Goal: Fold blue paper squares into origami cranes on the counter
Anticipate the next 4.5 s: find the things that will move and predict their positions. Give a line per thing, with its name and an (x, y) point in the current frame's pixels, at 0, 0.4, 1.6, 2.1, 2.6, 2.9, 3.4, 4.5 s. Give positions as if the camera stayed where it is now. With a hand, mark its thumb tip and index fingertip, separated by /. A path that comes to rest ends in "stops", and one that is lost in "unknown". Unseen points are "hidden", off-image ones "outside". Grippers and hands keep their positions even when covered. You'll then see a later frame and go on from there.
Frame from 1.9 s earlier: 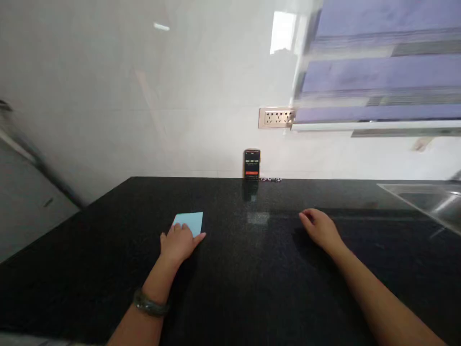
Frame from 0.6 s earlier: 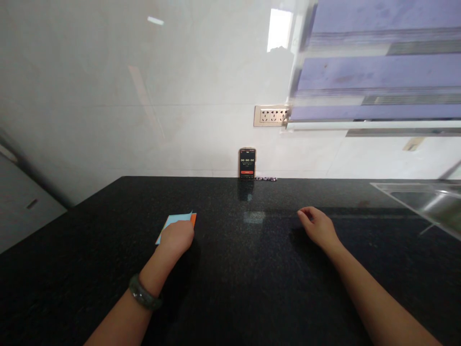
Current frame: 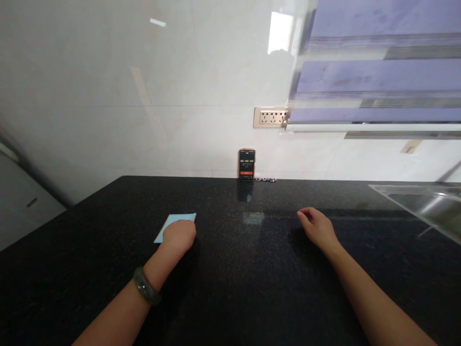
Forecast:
light blue paper square: (176, 226) (175, 224) (194, 222) (193, 220) (221, 204) (256, 217) (251, 234) (252, 229)
light blue paper square: hidden hidden hidden (201, 227) (187, 224) stops
left hand: (190, 229)/(189, 232) (183, 231)/(185, 232) (196, 229)/(190, 231) (192, 227)/(194, 231) (215, 215)/(216, 219) (251, 230)/(252, 232) (242, 221)/(248, 221) (250, 230)/(250, 226)
right hand: (300, 213)/(299, 215) (299, 213)/(299, 214) (295, 213)/(295, 214) (292, 215)/(292, 214) (279, 213)/(278, 220) (258, 212)/(260, 219) (260, 215)/(258, 230) (266, 226)/(269, 220)

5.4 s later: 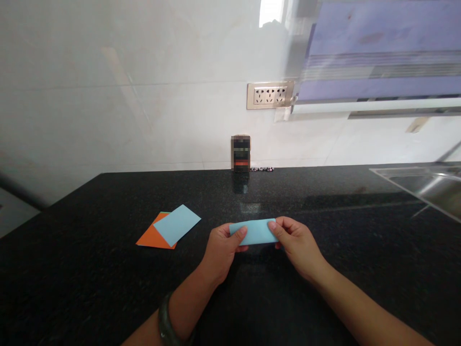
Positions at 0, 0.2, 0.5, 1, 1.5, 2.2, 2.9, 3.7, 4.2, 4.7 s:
light blue paper square: (253, 232) (253, 232) (254, 232) (254, 232) (254, 232) (255, 242) (251, 235) (253, 239) (255, 241) (260, 233)
left hand: (248, 227)/(249, 228) (248, 226)/(249, 229) (248, 227)/(250, 229) (248, 226)/(249, 229) (248, 226)/(249, 229) (252, 235)/(255, 235) (245, 226)/(246, 228) (249, 227)/(251, 234) (260, 242)/(256, 229) (261, 262)/(257, 259)
right hand: (269, 222)/(273, 235) (269, 223)/(273, 235) (269, 222)/(274, 235) (270, 223)/(269, 231) (270, 222)/(269, 231) (266, 231)/(264, 239) (258, 235)/(262, 243) (261, 230)/(261, 244) (264, 231)/(266, 241) (272, 224)/(275, 234)

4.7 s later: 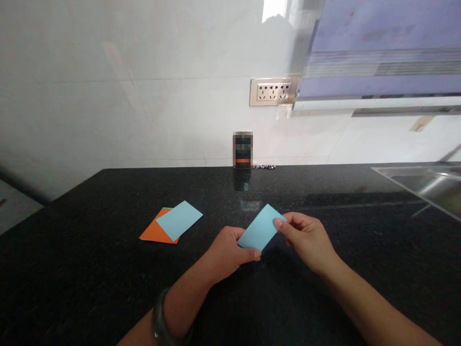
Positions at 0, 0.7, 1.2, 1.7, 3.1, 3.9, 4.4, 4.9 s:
light blue paper square: (261, 230) (255, 229) (260, 240) (256, 242) (254, 228) stops
left hand: (262, 257)/(258, 254) (258, 226)/(258, 235) (265, 237)/(267, 243) (259, 230)/(256, 236) (251, 215)/(256, 218) (256, 221)/(256, 221) (255, 223)/(257, 224) (256, 224)/(257, 226)
right hand: (274, 221)/(276, 231) (259, 237)/(267, 246) (269, 224)/(271, 233) (260, 222)/(262, 228) (260, 222)/(264, 228) (259, 222)/(260, 225) (260, 220)/(262, 227) (260, 221)/(259, 224)

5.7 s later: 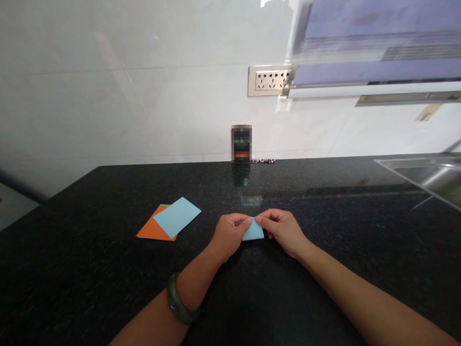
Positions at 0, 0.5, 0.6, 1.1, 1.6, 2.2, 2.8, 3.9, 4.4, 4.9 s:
light blue paper square: (253, 230) (245, 220) (244, 220) (251, 225) (253, 221) (258, 218) (257, 215) (250, 213) (252, 210) (254, 222)
left hand: (253, 219)/(256, 225) (244, 210)/(247, 213) (242, 209)/(245, 213) (257, 221)/(255, 216) (264, 225)/(255, 219) (256, 220)/(255, 227) (256, 219)/(254, 228) (249, 211)/(248, 214) (241, 204)/(251, 213) (256, 221)/(253, 215)
right hand: (256, 218)/(257, 223) (251, 225)/(257, 232) (252, 227)/(257, 234) (257, 217)/(259, 225) (262, 213)/(263, 222) (265, 210)/(267, 217) (259, 212)/(259, 225) (261, 217)/(265, 219) (261, 217)/(265, 217) (260, 219)/(264, 213)

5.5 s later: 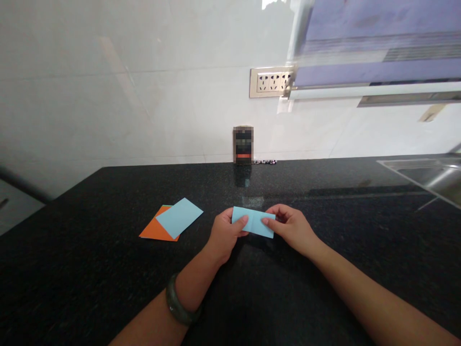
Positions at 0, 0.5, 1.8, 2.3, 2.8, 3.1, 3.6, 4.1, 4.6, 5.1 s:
light blue paper square: (253, 222) (257, 230) (247, 235) (249, 235) (251, 237) (249, 235) (252, 239) (254, 241) (250, 233) (253, 223)
left hand: (251, 216)/(250, 214) (255, 225)/(256, 226) (250, 222)/(252, 226) (254, 221)/(251, 225) (256, 224)/(253, 228) (249, 213)/(253, 226) (257, 225)/(254, 230) (256, 228)/(255, 234) (251, 221)/(250, 228) (250, 214)/(251, 216)
right hand: (263, 219)/(266, 215) (265, 216)/(263, 216) (266, 234)/(250, 234) (262, 228)/(256, 223) (259, 237)/(266, 243) (260, 237)/(265, 242) (260, 238)/(265, 242) (257, 230)/(260, 236) (270, 222)/(274, 231) (267, 210)/(269, 215)

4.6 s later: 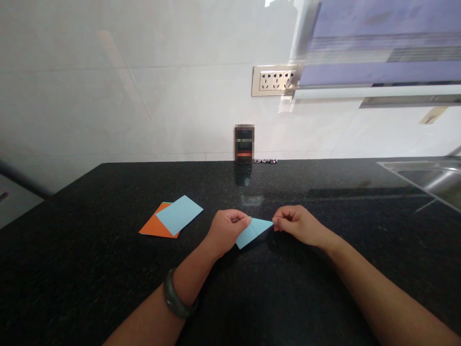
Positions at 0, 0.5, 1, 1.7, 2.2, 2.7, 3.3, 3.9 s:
light blue paper square: (251, 231) (255, 221) (254, 212) (263, 226) (257, 232) (255, 233) (257, 232) (256, 229)
left hand: (252, 219)/(251, 226) (251, 211)/(252, 214) (254, 214)/(254, 222) (259, 222)/(261, 223) (255, 221)/(257, 222) (255, 220)/(256, 224) stops
right hand: (271, 220)/(275, 229) (269, 208)/(270, 213) (260, 229)/(262, 219) (265, 219)/(260, 215) (269, 228)/(254, 226) (270, 230)/(253, 230) (257, 230)/(264, 236) (258, 228)/(266, 234)

